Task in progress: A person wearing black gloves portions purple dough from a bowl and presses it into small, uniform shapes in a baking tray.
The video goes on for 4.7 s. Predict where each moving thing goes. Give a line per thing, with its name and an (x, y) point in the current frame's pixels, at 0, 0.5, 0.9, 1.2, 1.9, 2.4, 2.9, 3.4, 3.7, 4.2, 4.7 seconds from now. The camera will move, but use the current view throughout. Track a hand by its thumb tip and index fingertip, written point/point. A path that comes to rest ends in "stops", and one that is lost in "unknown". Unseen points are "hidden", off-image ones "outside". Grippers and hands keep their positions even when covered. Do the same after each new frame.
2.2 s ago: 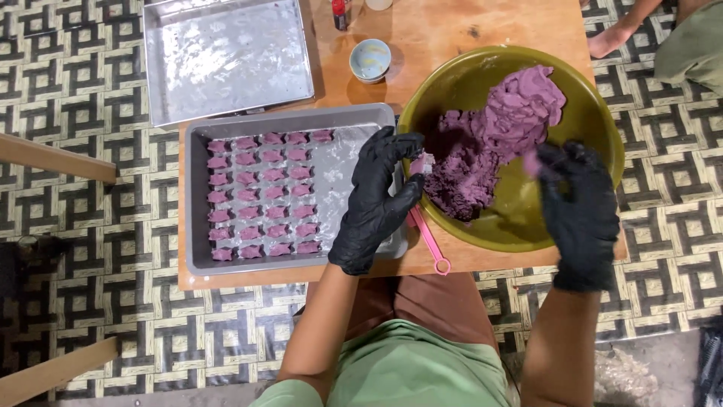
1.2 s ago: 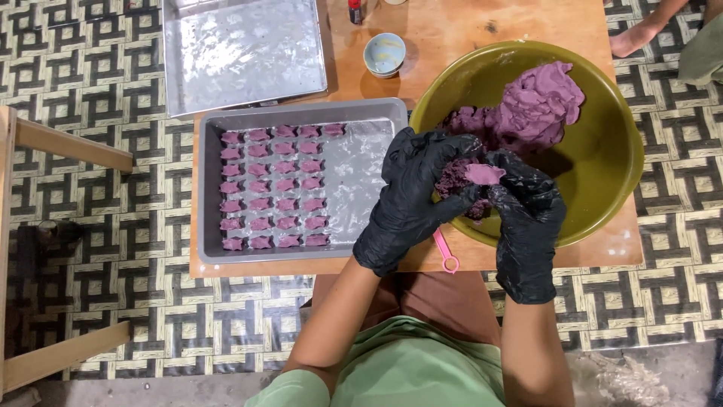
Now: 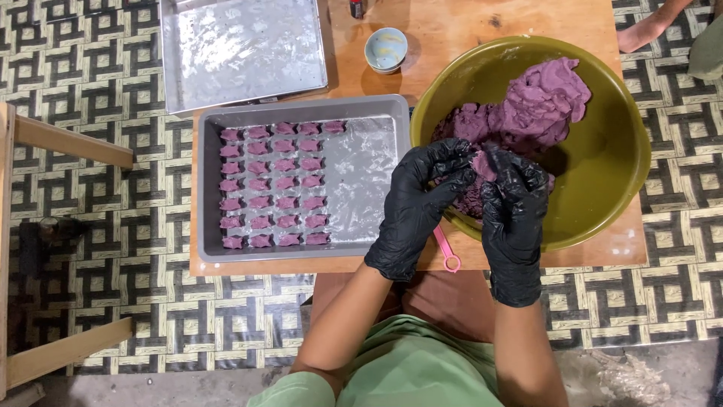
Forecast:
left hand: (472, 172)/(465, 152) (470, 174)/(467, 149) (472, 172)/(469, 147) (474, 171)/(472, 147) (481, 177)/(480, 148) (481, 182)/(479, 146) (483, 184)/(463, 139) (474, 189)/(466, 142) (473, 192)/(462, 141) (483, 194)/(474, 144) (484, 193)/(477, 146)
right hand: (480, 183)/(493, 154) (490, 184)/(497, 153) (489, 187)/(510, 152) (490, 186)/(506, 154) (487, 187)/(504, 156) (477, 189)/(502, 162) (459, 187)/(487, 162) (469, 179)/(508, 160) (522, 176)/(533, 160) (508, 167)/(515, 155) (504, 162)/(509, 154)

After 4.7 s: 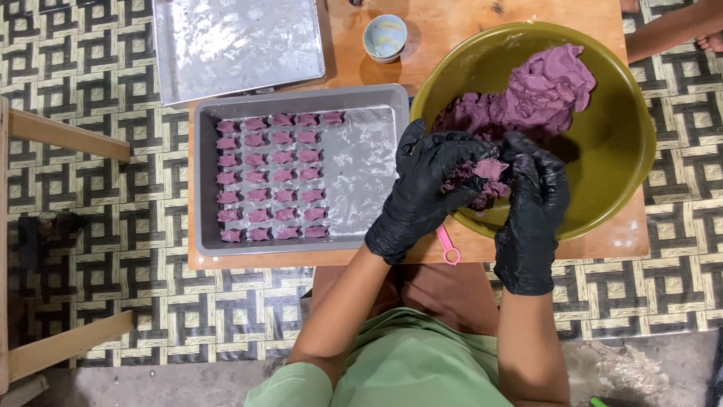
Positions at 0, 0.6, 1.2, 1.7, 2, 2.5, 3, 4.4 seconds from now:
small metal cookie cutter: (489, 170) (483, 166) (456, 171) (326, 175) (309, 139) (302, 130) (294, 130) (317, 131)
small shaped purple dough piece: (489, 170) (484, 166) (459, 170) (333, 174) (317, 140) (309, 131) (302, 131) (322, 132)
left hand: (485, 185)/(478, 137) (480, 179)/(470, 136) (447, 190)/(437, 150) (323, 187)/(308, 160) (312, 151)/(297, 122) (306, 135)/(298, 119) (302, 135)/(291, 112) (308, 136)/(301, 116)
right hand: (507, 153)/(512, 145) (509, 154)/(516, 144) (453, 177)/(470, 157) (335, 184)/(333, 162) (317, 147)/(307, 134) (317, 133)/(306, 124) (314, 129)/(304, 117) (332, 138)/(322, 126)

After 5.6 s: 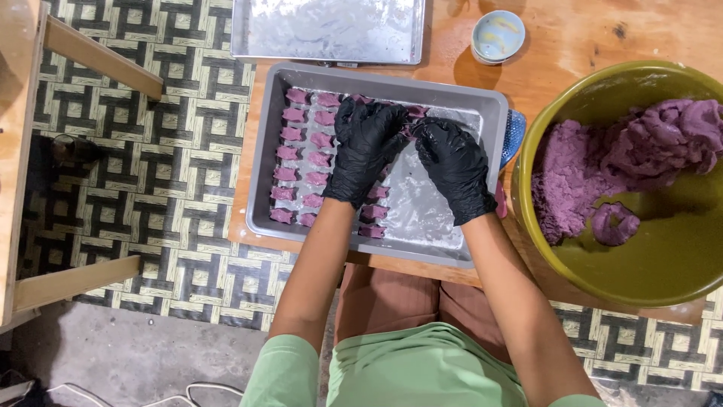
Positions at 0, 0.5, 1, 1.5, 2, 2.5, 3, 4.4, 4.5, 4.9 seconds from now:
small metal cookie cutter: (408, 129) (408, 129) (401, 126) (331, 91) (334, 90) (356, 104) (453, 224) hidden hidden (507, 269)
left hand: (404, 138)/(407, 111) (414, 145)/(417, 115) (408, 135)/(402, 103) (333, 98)/(310, 79) (338, 99)/(312, 79) (360, 107)/(341, 92) (451, 236)/(450, 212) (620, 228)/(622, 204) (627, 237)/(628, 214) (615, 238)/(616, 216)
right hand: (416, 145)/(426, 118) (423, 136)/(426, 119) (415, 134)/(417, 120) (431, 128)/(438, 122) (417, 131)/(414, 133) (436, 126)/(434, 119) (539, 225)/(570, 193) (552, 216)/(640, 180) (553, 215)/(657, 179) (569, 210)/(646, 177)

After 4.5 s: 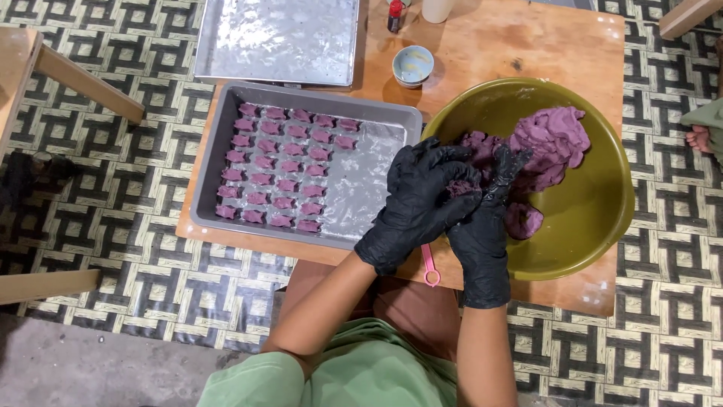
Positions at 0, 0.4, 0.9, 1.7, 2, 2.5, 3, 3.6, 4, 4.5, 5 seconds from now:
left hand: (475, 194)/(476, 176) (475, 201)/(476, 183) (479, 203)/(483, 177) (484, 210)/(490, 171) (484, 211)/(487, 185) (492, 186)/(471, 135) (501, 201)/(482, 144) (475, 173)/(481, 145) (475, 186)/(484, 155) (483, 201)/(489, 170) (473, 233)/(480, 201)
right hand: (441, 193)/(506, 155) (453, 188)/(501, 155) (501, 158)/(555, 155) (518, 209)/(504, 158) (557, 231)/(533, 169) (481, 185)/(517, 167) (469, 228)/(490, 200) (463, 225)/(487, 196) (510, 174)/(508, 152) (556, 238)/(553, 187) (570, 216)/(568, 156)

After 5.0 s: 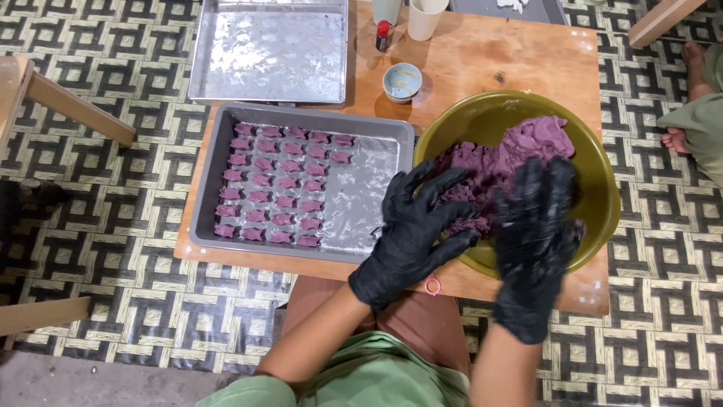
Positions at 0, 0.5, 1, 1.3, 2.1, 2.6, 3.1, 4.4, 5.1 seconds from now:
handful of purple dough: hidden hidden hidden hidden hidden hidden hidden (452, 182) (472, 160)
left hand: (473, 242)/(478, 211) (450, 241)/(455, 230) (449, 242)/(453, 229) (446, 250)/(421, 208) (454, 244)/(452, 227) stops
right hand: (565, 221)/(557, 164) (447, 198)/(434, 173) (444, 199)/(436, 181) (448, 212)/(438, 194) (471, 190)/(468, 183) (471, 188)/(474, 170) (464, 202)/(471, 178) (452, 187)/(454, 172) (443, 193)/(440, 167)

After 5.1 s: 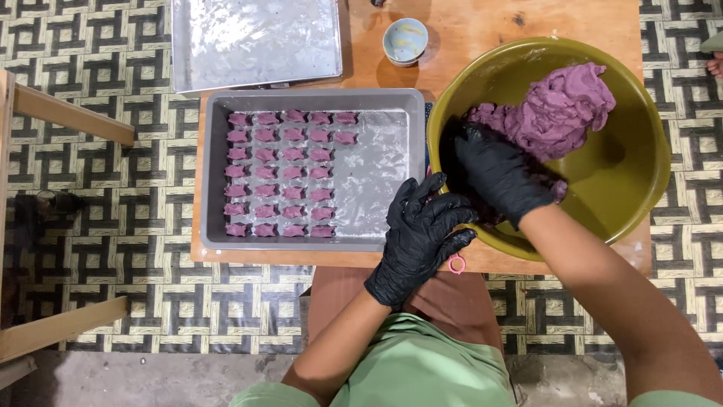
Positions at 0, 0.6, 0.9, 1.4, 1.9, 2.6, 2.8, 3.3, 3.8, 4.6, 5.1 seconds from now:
handful of purple dough: (490, 130) (515, 102) (541, 101) (544, 119) (530, 126) (566, 107) (565, 126) (557, 99) (538, 118) (544, 114) (549, 123)
right hand: (459, 165)/(453, 137) (532, 92)/(513, 91) (557, 78)/(538, 67) (558, 77)/(551, 75) (535, 75)/(522, 72) (583, 68)/(567, 74) (584, 69)/(565, 88) (573, 80)/(544, 69) (566, 87)/(538, 68) (552, 80)/(543, 75) (548, 83)/(534, 81)

